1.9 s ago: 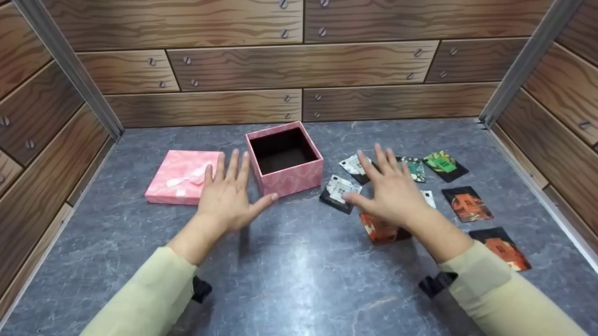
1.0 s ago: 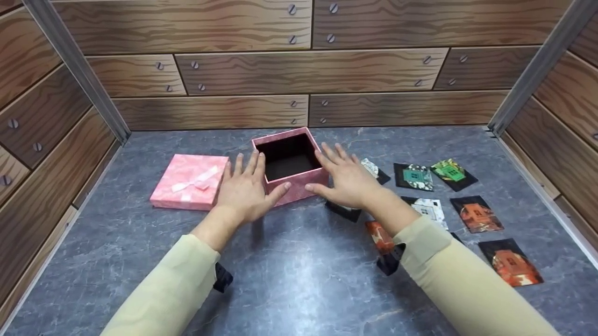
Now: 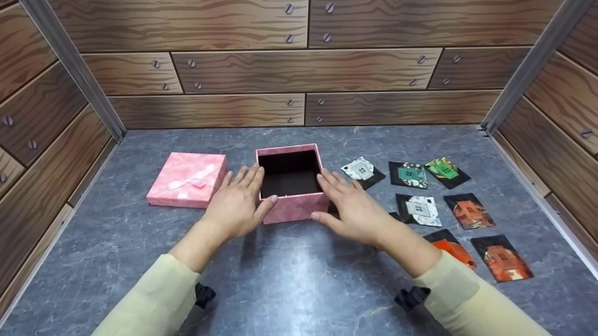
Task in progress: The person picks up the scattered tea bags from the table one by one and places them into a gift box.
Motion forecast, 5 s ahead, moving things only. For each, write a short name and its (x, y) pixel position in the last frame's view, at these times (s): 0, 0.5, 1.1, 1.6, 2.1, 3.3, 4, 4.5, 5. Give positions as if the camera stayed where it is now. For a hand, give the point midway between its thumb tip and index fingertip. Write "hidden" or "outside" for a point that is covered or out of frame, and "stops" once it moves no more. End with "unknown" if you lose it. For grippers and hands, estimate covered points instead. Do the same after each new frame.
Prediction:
pink open gift box: (292, 183) (300, 196) (307, 207) (310, 215) stops
left hand: (279, 186) (286, 199) (292, 211) (294, 219) (295, 220) (296, 210) (296, 210) unknown
right hand: (324, 197) (336, 216) (346, 232) (350, 243) (351, 245) (433, 198) (477, 198) (472, 208) (470, 210)

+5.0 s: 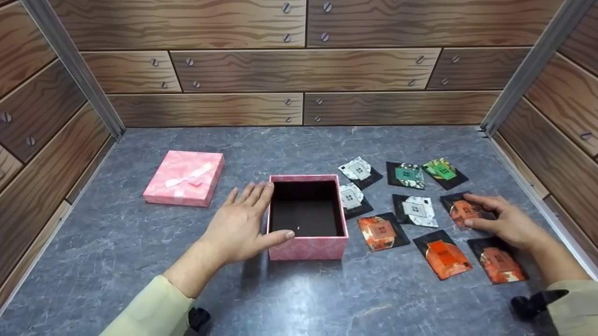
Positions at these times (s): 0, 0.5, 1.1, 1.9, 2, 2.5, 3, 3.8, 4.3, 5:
reddish-brown and black tea bag: (464, 210) (464, 211) (462, 210) (424, 178) (404, 176) (323, 187) (294, 202) (288, 212) stops
right hand: (467, 211) (468, 210) (472, 209) (443, 176) (422, 175) (341, 185) (306, 200) (297, 212) stops

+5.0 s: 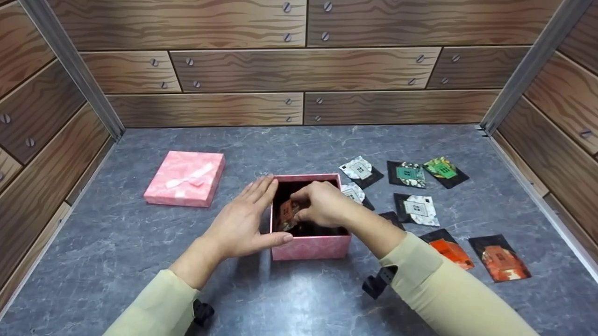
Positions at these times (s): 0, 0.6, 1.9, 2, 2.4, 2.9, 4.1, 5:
orange-brown and black tea bag: (499, 258) (499, 258) (499, 258) (499, 258) (499, 258) (492, 253) (492, 245) (488, 212)
right hand: (301, 211) (310, 198) (484, 231) (489, 235) (497, 246) (495, 242) (493, 240) (500, 201)

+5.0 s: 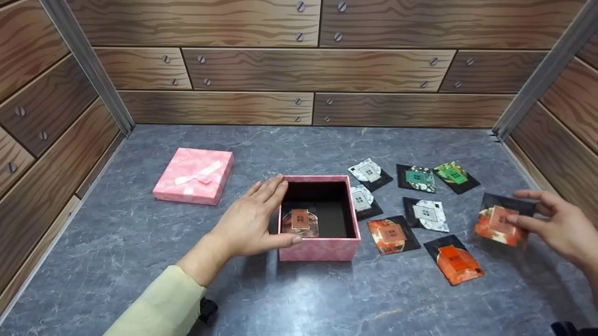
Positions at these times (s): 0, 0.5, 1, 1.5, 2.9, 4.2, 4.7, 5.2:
orange-brown and black tea bag: (504, 220) (475, 195) (406, 171) (339, 186) (299, 215) (300, 220) stops
right hand: (512, 209) (483, 188) (419, 175) (354, 191) (306, 214) (316, 200) (367, 182) (430, 204)

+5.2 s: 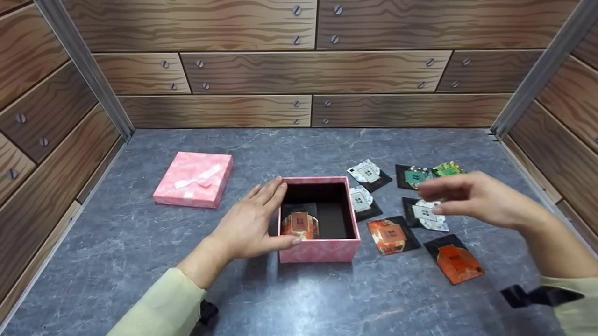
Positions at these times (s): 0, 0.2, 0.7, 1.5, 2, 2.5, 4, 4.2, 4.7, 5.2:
bright orange and black tea bag: (454, 259) (454, 259) (454, 259) (454, 259) (451, 258) (450, 257) (456, 247) (460, 242) (442, 210) (375, 185)
right hand: (429, 204) (442, 214) (457, 236) (453, 251) (452, 250) (453, 251) (459, 234) (463, 229) (452, 206) (389, 188)

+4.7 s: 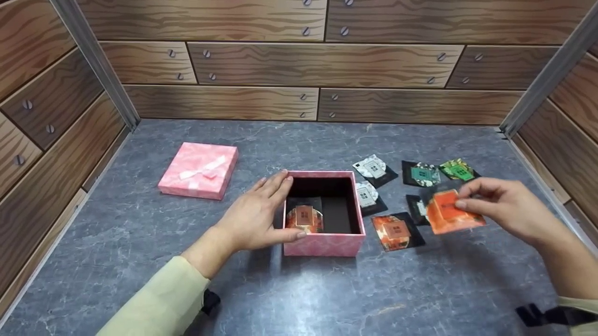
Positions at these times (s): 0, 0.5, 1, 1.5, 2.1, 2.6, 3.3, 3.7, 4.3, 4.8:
bright orange and black tea bag: (451, 207) (382, 180) (333, 190) (312, 200) (303, 204) (301, 207) stops
right hand: (459, 204) (396, 183) (345, 193) (325, 199) (315, 202) (310, 205) (313, 208) (327, 193) (412, 171) (445, 194)

